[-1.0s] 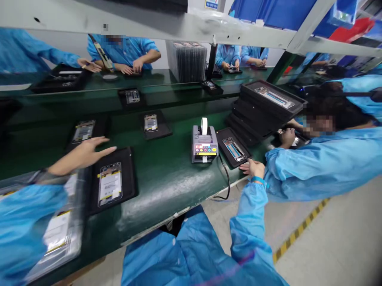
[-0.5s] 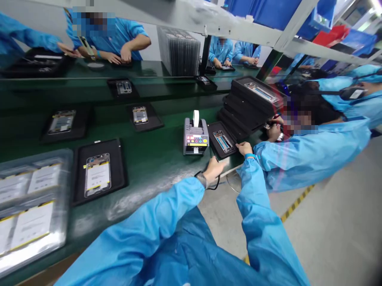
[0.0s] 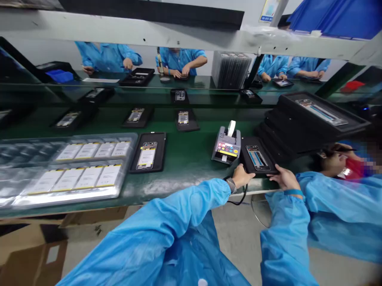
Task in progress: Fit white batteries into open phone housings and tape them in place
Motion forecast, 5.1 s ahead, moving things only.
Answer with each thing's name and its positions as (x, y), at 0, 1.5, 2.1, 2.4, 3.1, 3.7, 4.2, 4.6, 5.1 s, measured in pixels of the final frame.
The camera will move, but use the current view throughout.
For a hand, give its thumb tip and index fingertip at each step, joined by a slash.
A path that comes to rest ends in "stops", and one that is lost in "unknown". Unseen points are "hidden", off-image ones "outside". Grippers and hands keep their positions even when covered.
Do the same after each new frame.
black tray with phone housing: (258, 157) (195, 179) (194, 176) (190, 175) stops
white battery: hidden hidden hidden (93, 177) (100, 170) (188, 177) (187, 176) stops
right hand: (273, 166)/(271, 169) (210, 194)/(211, 193) (203, 184)/(209, 186) (200, 180)/(206, 184) (200, 180)/(202, 172) (200, 177)/(199, 174) (195, 172)/(195, 166) (191, 164)/(193, 153) (190, 165)/(194, 151)

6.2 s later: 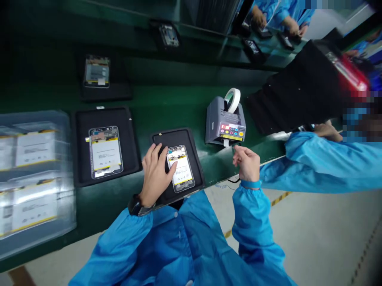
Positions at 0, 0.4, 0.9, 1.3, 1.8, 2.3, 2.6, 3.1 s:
small piece of white tape: (226, 143) (226, 143) (227, 143) (194, 178) (187, 182) stops
right hand: (234, 146)/(234, 152) (226, 141)/(229, 150) (228, 143)/(230, 147) (198, 178)/(198, 180) (187, 180)/(188, 185) (188, 180)/(190, 184) (189, 180)/(193, 182) (190, 172)/(201, 160)

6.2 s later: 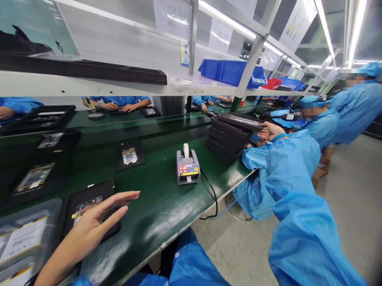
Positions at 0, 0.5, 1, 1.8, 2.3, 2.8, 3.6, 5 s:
white battery: hidden hidden hidden hidden hidden hidden outside (152, 215)
left hand: (126, 208)/(136, 197) outside outside (99, 239)/(98, 238) (159, 231)/(145, 211) (124, 242)/(117, 220) outside (151, 218)/(144, 208)

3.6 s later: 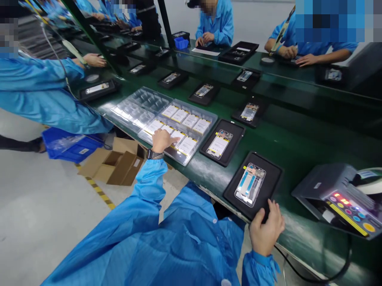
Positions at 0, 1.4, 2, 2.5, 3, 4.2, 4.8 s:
white battery: (166, 133) (250, 184) (251, 182) (250, 182) (250, 183) stops
small piece of white tape: (328, 215) (328, 215) (328, 215) (328, 215) (328, 215) (327, 214) (273, 198)
left hand: (181, 139)/(169, 138) (247, 185)/(249, 172) (243, 186)/(251, 174) (244, 187)/(250, 174) (246, 184)/(251, 171) (249, 181)/(256, 174) (248, 181)/(255, 173)
right hand: (262, 211)/(267, 199) (261, 198)/(260, 188) (261, 176)/(270, 163) (260, 175)/(274, 159) (259, 176)/(274, 159) (327, 212)/(325, 222) (279, 201)/(274, 204)

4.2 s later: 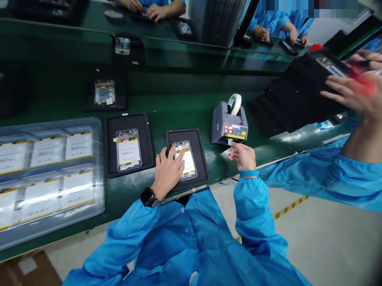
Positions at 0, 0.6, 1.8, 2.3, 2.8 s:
small piece of white tape: (230, 142) (203, 159) (191, 171) stops
left hand: (182, 161)/(184, 150) (182, 162)/(182, 150) (184, 167)/(182, 152) (186, 168)/(182, 152) (190, 168)/(182, 151)
right hand: (229, 141)/(232, 147) (207, 159)/(206, 162) (191, 172)/(192, 178) (192, 173)/(193, 177) (200, 167)/(204, 175)

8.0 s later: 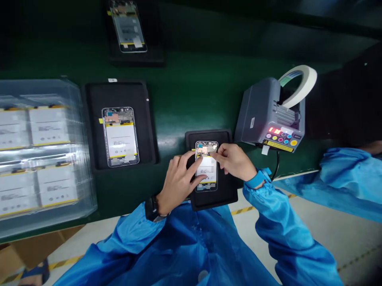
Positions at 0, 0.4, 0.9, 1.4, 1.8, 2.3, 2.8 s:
right hand: (211, 153)/(221, 159) (204, 155)/(219, 158) (203, 156)/(219, 157) (202, 155)/(218, 157) (201, 153)/(219, 155) (270, 159)/(269, 162) (264, 148)/(271, 157)

